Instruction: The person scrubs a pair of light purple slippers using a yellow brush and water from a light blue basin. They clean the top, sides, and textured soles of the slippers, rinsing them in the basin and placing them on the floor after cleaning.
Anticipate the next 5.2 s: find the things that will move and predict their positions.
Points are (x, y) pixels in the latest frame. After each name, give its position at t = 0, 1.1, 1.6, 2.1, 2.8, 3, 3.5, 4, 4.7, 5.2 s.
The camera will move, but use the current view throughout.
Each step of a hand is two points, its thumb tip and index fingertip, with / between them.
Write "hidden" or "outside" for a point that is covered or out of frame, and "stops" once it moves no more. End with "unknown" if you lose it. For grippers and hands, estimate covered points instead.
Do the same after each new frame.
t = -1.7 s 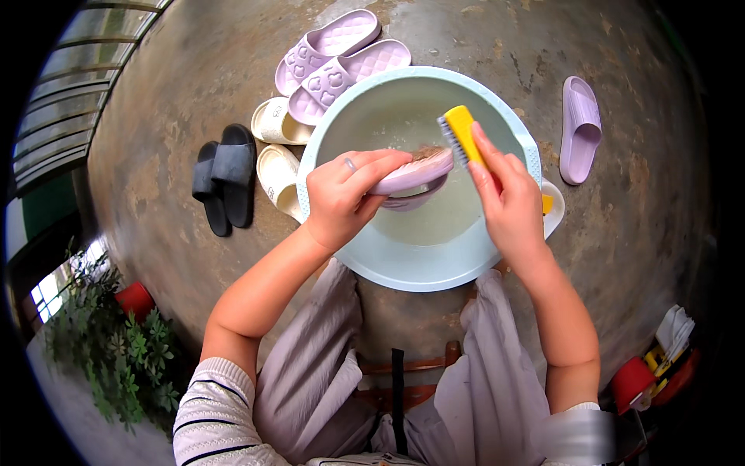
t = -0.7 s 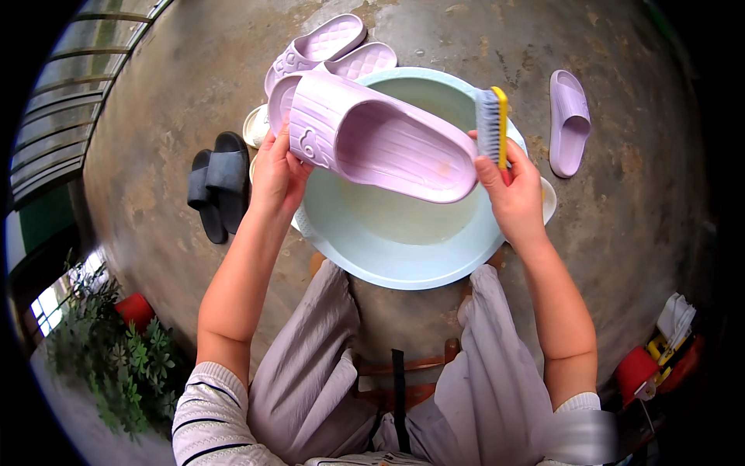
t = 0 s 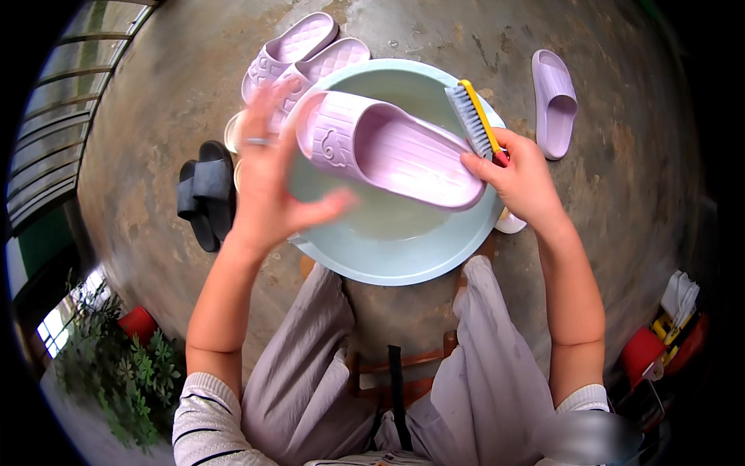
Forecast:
yellow scrub brush: (475, 121) (420, 140) (424, 153) (457, 126) (613, 146) (593, 129) (548, 119) (545, 135) (415, 146) (416, 148)
ribbed light purple slipper: (390, 149) (382, 197) (376, 209) (376, 205) (488, 65) (560, 63) (509, 78) (497, 76) stops
quilted light purple slipper: (322, 68) (322, 68) (322, 68) (322, 68) (322, 68) (322, 68) (322, 68) (271, 95) (397, 158) (401, 162)
left hand: (333, 177)/(309, 93) (384, 163)/(389, 149) (383, 171)/(388, 158) (380, 169)/(382, 158) (321, 104)/(285, 55) (273, 92)/(247, 69) (294, 117)/(310, 68) (261, 143)/(252, 101) (371, 187)/(389, 159) (377, 184)/(392, 160)
right hand: (464, 160)/(474, 155) (438, 169)/(432, 134) (442, 185)/(430, 155) (466, 165)/(462, 126) (566, 148)/(576, 132) (567, 122)/(568, 123) (533, 121)/(534, 124) (522, 149)/(528, 128) (445, 172)/(421, 125) (430, 173)/(404, 135)

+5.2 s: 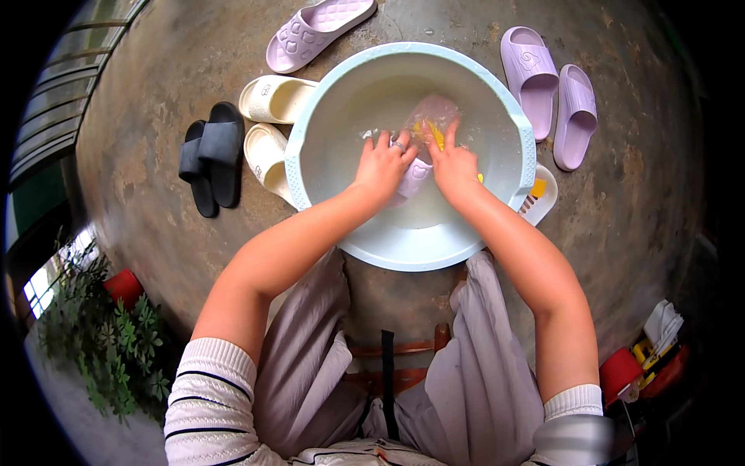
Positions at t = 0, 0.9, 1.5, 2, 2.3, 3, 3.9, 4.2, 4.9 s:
yellow scrub brush: (435, 137) (468, 141) (474, 132) (452, 138) (391, 175) (378, 171) (393, 160) (531, 124) (515, 204)
quilted light purple slipper: (419, 149) (418, 173) (432, 177) (384, 144) (380, 155) (397, 153) (402, 149) (408, 163) (420, 162)
left hand: (393, 167)/(410, 146) (408, 171)/(405, 164) (423, 235)/(414, 110) (411, 197)/(371, 106) (388, 206)/(356, 117) (372, 201)/(349, 142) (373, 197)/(353, 137) (375, 204)/(359, 144) (381, 195)/(370, 142)
right hand: (446, 164)/(426, 123) (474, 167)/(475, 127) (478, 167)/(487, 125) (450, 177)/(455, 136) (402, 206)/(396, 168) (409, 188)/(407, 154) (408, 191)/(405, 157) (535, 159)/(547, 127) (512, 221)/(518, 205)

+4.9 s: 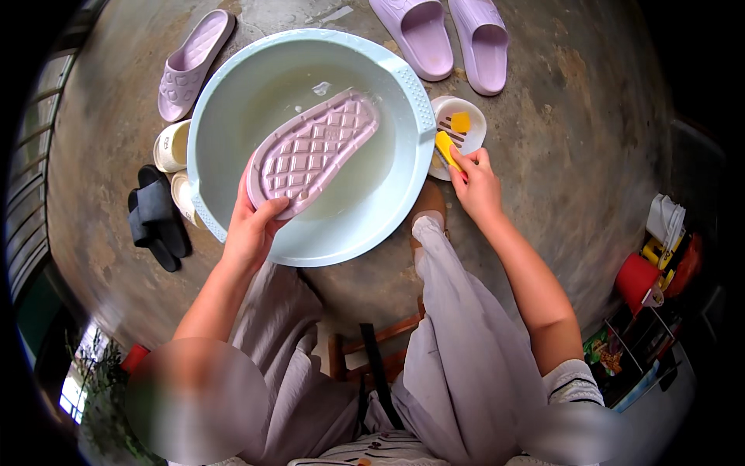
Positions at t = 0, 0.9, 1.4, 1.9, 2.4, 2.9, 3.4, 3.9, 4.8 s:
yellow scrub brush: (448, 150) (314, 175) (312, 149) (323, 154) (280, 199) (321, 103) (279, 195) (294, 199) (272, 165)
quilted light purple slipper: (312, 151) (335, 159) (305, 179) (294, 165) (288, 154) (288, 158) (287, 154) (280, 154) (277, 163)
left hand: (285, 200)/(264, 152) (316, 206)/(305, 165) (300, 219)/(281, 166) (287, 216)/(254, 171) (299, 216)/(236, 157) (301, 204)/(244, 157) (295, 212)/(239, 165) (293, 208)/(234, 162) (290, 220)/(232, 176)
right hand: (452, 169)/(451, 150) (344, 194)/(328, 166) (327, 174)/(318, 151) (334, 181)/(327, 156) (309, 200)/(295, 174) (322, 140)/(312, 116) (307, 209)/(289, 185) (318, 215)/(304, 194) (297, 174)/(285, 153)

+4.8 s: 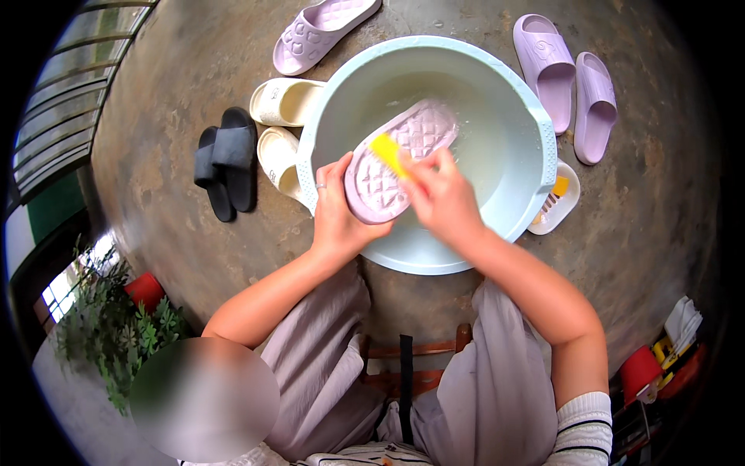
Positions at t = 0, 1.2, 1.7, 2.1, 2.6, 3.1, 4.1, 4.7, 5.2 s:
yellow scrub brush: (392, 157) (342, 182) (328, 162) (364, 150) (483, 115) (441, 138) (438, 128) (444, 139) (442, 157)
quilted light purple slipper: (399, 158) (361, 190) (338, 156) (343, 153) (409, 147) (426, 165) (408, 170) (411, 137) (431, 129)
left hand: (389, 216)/(350, 153) (355, 249)/(315, 187) (332, 226)/(272, 165) (342, 219)/(284, 161) (388, 255)/(336, 162) (424, 134)/(410, 96) (410, 149)/(391, 102) (416, 152)/(406, 103) (420, 156)/(422, 122)
right hand: (413, 176)/(409, 151) (371, 199)/(363, 169) (356, 190)/(342, 158) (383, 179)/(377, 146) (444, 147)/(457, 126) (460, 161)/(460, 118) (449, 160)/(452, 118) (466, 169)/(458, 124) (457, 183)/(454, 138)

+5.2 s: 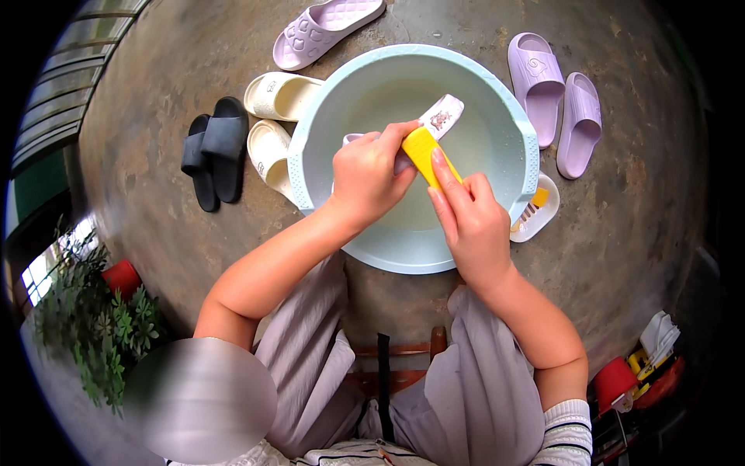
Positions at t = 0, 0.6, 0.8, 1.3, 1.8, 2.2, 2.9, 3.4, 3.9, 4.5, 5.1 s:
yellow scrub brush: (428, 160) (455, 102) (435, 127) (455, 121) (417, 184) (454, 127) (467, 104) (433, 153) (431, 173) (440, 130) (461, 90)
quilted light purple slipper: (419, 133) (403, 157) (397, 151) (400, 165) (401, 178) (410, 166) (415, 101) (410, 89) (407, 90) (430, 130) (424, 115)
left hand: (406, 158)/(412, 125) (393, 129)/(377, 85) (383, 115)/(369, 74) (386, 118)/(377, 82) (394, 134)/(391, 101) (397, 106)/(390, 76) (410, 156)/(405, 135) (413, 149)/(411, 128) (407, 156)/(404, 131) (380, 163)/(385, 118) (399, 191)/(358, 97)
right hand: (440, 185)/(442, 142) (441, 141)/(457, 102) (437, 159)/(447, 119) (447, 170)/(459, 128) (435, 210)/(435, 168) (440, 182)/(464, 125) (463, 143)/(478, 96) (449, 188)/(455, 145) (447, 200)/(452, 158) (453, 174)/(447, 130) (468, 121)/(467, 84)

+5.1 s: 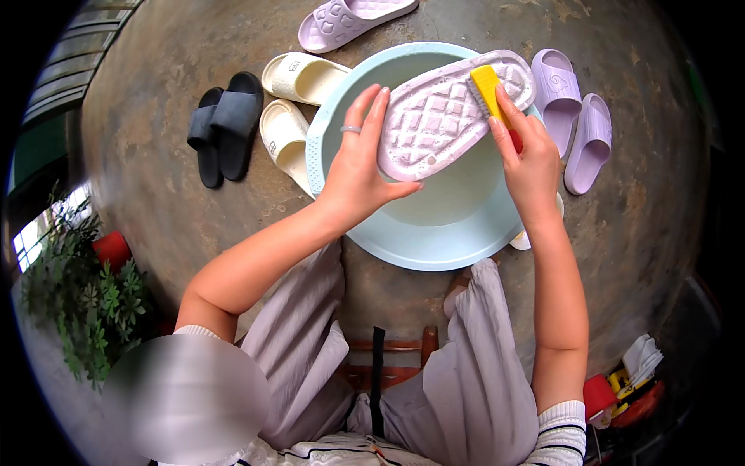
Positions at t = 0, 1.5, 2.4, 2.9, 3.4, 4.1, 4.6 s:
yellow scrub brush: (489, 96) (439, 148) (498, 122) (460, 114) (417, 146) (462, 143) (469, 145)
quilted light purple slipper: (452, 114) (452, 113) (450, 101) (464, 107) (464, 105) (444, 74) (444, 75)
left hand: (416, 185)/(390, 88) (404, 176)/(380, 97) (383, 154)/(415, 98) (391, 133)/(415, 100) (398, 136)/(408, 104) (410, 133)/(430, 122) (413, 137)/(433, 125)
right hand: (491, 126)/(496, 91) (463, 166)/(466, 128) (487, 157)/(500, 116) (482, 161)/(488, 108) (464, 165)/(471, 114) (457, 166)/(465, 129) (461, 174)/(468, 143)

